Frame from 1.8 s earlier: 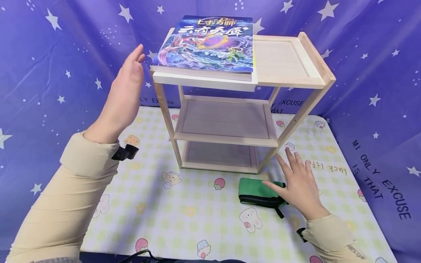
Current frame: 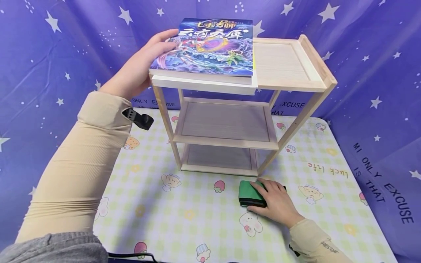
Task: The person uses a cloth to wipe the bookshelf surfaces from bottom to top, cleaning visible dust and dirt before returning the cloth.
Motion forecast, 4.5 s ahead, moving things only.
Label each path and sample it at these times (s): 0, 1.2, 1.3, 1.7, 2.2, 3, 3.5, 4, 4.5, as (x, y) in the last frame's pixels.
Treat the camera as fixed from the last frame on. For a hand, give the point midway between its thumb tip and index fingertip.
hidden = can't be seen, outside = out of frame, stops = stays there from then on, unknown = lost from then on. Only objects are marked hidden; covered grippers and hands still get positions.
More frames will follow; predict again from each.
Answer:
green cloth with black trim: (261, 194) (260, 195) (259, 195) (259, 196) (259, 197) (249, 182) (244, 173) (241, 174) (240, 173)
right hand: (255, 195) (253, 196) (253, 196) (254, 195) (254, 196) (247, 181) (243, 171) (238, 172) (236, 173)

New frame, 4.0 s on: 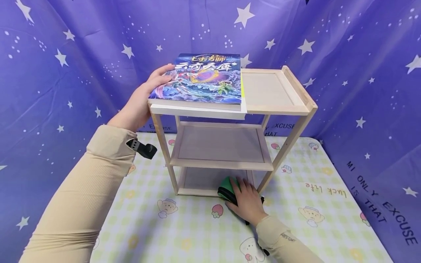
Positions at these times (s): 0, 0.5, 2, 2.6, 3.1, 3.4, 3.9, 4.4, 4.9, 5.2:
green cloth with black trim: (237, 193) (236, 192) (225, 191) (217, 190) (212, 189) (208, 189) (203, 188) (205, 188) (203, 187) (201, 186)
right hand: (234, 191) (232, 192) (221, 191) (213, 189) (207, 189) (203, 189) (198, 188) (197, 192) (195, 190) (194, 187)

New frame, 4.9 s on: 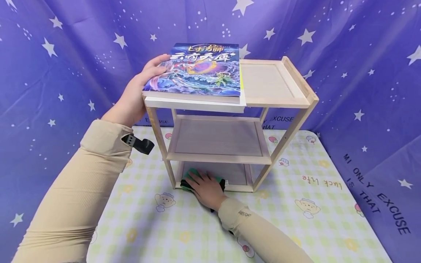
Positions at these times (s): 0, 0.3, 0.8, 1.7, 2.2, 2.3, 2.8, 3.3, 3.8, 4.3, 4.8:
green cloth with black trim: (201, 182) (199, 180) (198, 179) (203, 177) (210, 177) (211, 177) (218, 177) (225, 177) (233, 177) (237, 178) (239, 178)
right hand: (193, 185) (192, 182) (191, 179) (198, 178) (205, 177) (206, 177) (213, 176) (220, 175) (230, 172) (236, 170) (239, 168)

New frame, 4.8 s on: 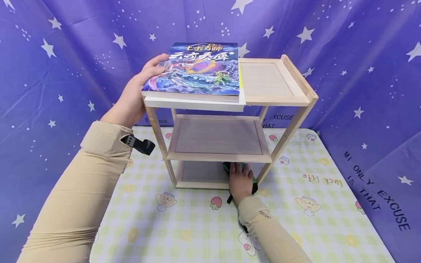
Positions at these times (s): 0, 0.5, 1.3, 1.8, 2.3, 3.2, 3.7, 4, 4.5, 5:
green cloth with black trim: (239, 177) (239, 176) (235, 178) (230, 178) (226, 177) (221, 177) (219, 178) (216, 179) (210, 178) (205, 178)
right hand: (239, 167) (238, 168) (232, 171) (227, 172) (222, 173) (217, 174) (213, 174) (213, 176) (206, 177) (200, 178)

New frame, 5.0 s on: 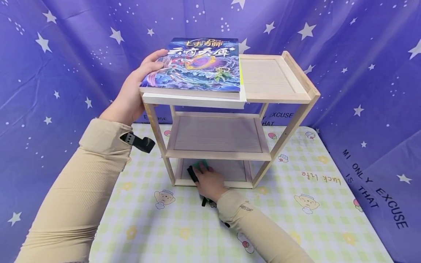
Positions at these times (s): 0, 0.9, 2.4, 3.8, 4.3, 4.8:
green cloth with black trim: (204, 176) (196, 176) (198, 178) (205, 182) (211, 185) (217, 186)
right hand: (199, 176) (192, 176) (196, 180) (204, 183) (209, 185) (216, 182)

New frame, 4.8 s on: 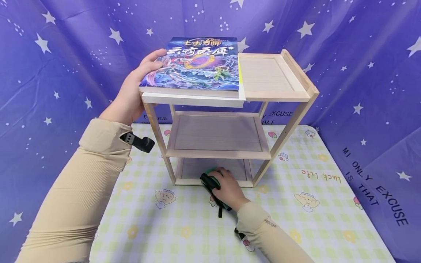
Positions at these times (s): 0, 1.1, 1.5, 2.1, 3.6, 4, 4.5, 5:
green cloth with black trim: (217, 186) (248, 192) (263, 194) (264, 188) (266, 173) (265, 174) (262, 179) (259, 181)
right hand: (216, 182) (257, 185) (276, 190) (283, 181) (282, 160) (279, 160) (274, 165) (271, 169)

